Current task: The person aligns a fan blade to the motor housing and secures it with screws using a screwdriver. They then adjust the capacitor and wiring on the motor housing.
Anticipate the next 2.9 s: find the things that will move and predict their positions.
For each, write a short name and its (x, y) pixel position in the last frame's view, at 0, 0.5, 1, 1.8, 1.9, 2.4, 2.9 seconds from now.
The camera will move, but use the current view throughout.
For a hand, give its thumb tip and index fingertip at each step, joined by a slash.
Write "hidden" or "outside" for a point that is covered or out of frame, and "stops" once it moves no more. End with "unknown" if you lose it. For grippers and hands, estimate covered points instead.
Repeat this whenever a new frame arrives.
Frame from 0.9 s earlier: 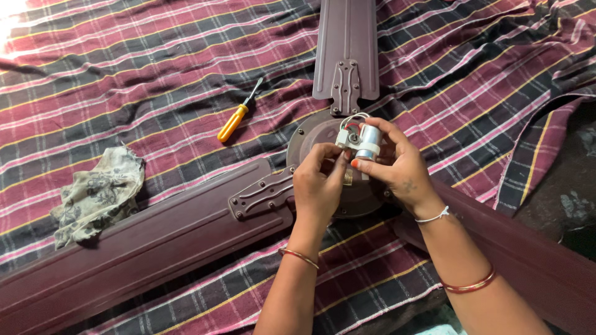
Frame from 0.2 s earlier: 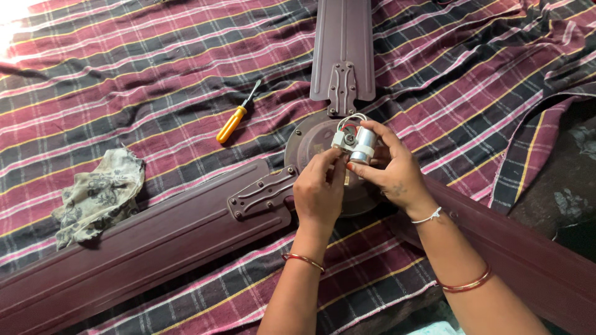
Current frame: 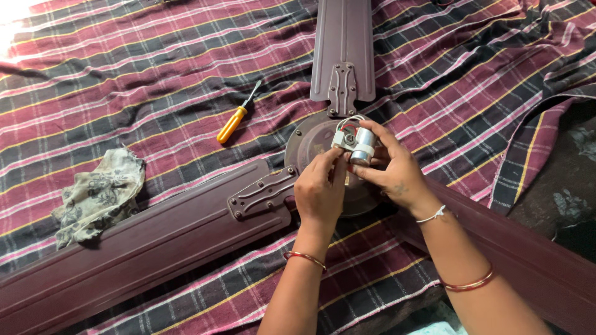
silver capacitor with white plastic holder and wires: (358, 143) (355, 144) (356, 143) (355, 148) (355, 150) (354, 155) (353, 158)
right hand: (355, 171)/(361, 123) (351, 175)/(357, 128) (353, 173)/(361, 123) (354, 180)/(355, 132) (355, 180)/(356, 134) (352, 186)/(356, 139) (354, 185)/(357, 137)

